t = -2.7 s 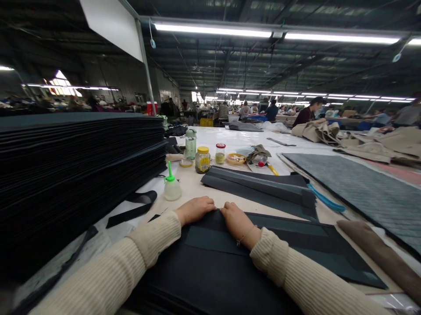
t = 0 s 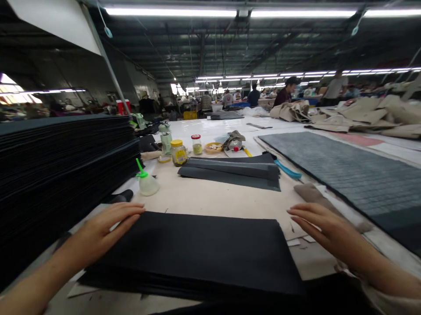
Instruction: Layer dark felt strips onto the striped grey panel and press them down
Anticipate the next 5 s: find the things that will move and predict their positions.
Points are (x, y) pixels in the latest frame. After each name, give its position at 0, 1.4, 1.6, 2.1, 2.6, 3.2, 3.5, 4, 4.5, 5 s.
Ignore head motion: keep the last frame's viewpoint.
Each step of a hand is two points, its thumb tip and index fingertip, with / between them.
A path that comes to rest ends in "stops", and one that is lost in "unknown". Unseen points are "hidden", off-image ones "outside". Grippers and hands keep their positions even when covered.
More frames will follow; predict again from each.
dark teal striped fabric panel: (232, 172) (225, 193) (235, 200) (227, 206) (219, 203) (218, 203) (219, 203) (218, 201) (219, 200) (216, 201)
right hand: (298, 223)/(288, 215) (293, 167)/(286, 164) (300, 172)/(293, 169) (297, 177)/(289, 175) (284, 192)/(281, 180) (284, 193)/(281, 179) (285, 191)/(278, 178) (282, 192)/(273, 185) (278, 192)/(271, 193) (262, 191)/(259, 194)

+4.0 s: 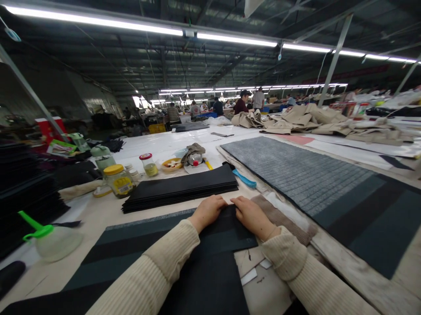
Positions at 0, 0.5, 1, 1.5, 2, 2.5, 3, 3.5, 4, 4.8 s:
left hand: (223, 207)/(228, 208) (212, 210)/(219, 212) (204, 212)/(208, 214) (191, 215)/(196, 216) (179, 219)/(184, 220) (165, 223)/(170, 223) (148, 226)/(155, 226) (133, 230)/(141, 229) (117, 234)/(127, 234) (99, 240)/(111, 238)
right hand: (239, 209)/(230, 203) (234, 211)/(229, 212) (218, 213)/(217, 217) (206, 216)/(206, 219) (195, 219)/(194, 222) (184, 221)/(181, 225) (169, 225)/(167, 229) (155, 228)/(153, 232) (141, 231)/(139, 235) (111, 238)/(110, 241)

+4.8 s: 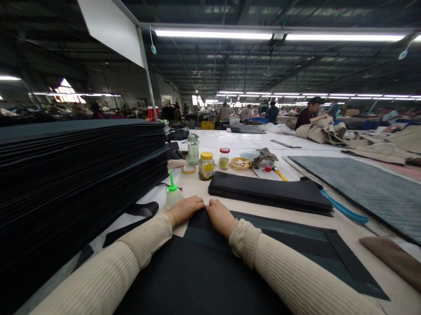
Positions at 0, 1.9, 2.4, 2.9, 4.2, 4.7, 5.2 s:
stack of black fabric panels: (197, 280) outside outside (235, 309) hidden outside outside
left hand: (200, 208)/(205, 210) outside/(128, 300) outside outside unknown

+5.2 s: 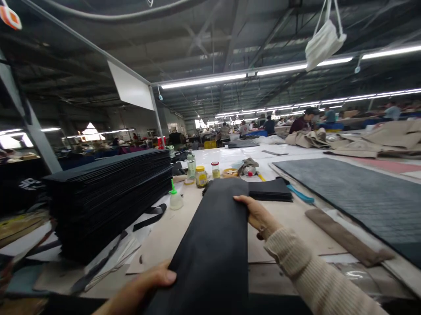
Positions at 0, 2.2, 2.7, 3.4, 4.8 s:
stack of black fabric panels: (214, 249) (240, 180) (236, 182) stops
fanned batch of grey striped panels: (375, 199) (375, 199) (375, 199) (375, 199) outside
left hand: (178, 260)/(193, 251) (209, 176)/(208, 171) (234, 188)/(235, 184) (234, 190)/(234, 185) (243, 196)/(246, 194)
right hand: (233, 201)/(231, 198) (277, 177)/(278, 176) (296, 194)/(298, 193) (304, 192)/(307, 190) (335, 196)/(335, 198)

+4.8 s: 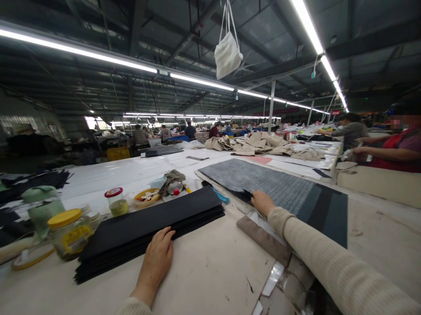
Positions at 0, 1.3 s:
fanned batch of grey striped panels: (296, 197) (309, 214)
right hand: (253, 198)/(252, 199) (275, 182)/(272, 183)

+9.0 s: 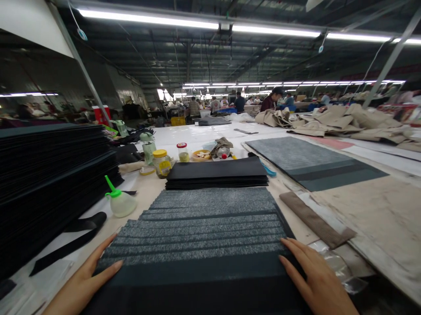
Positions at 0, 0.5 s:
right hand: (283, 264)/(280, 242) (283, 251)/(280, 233)

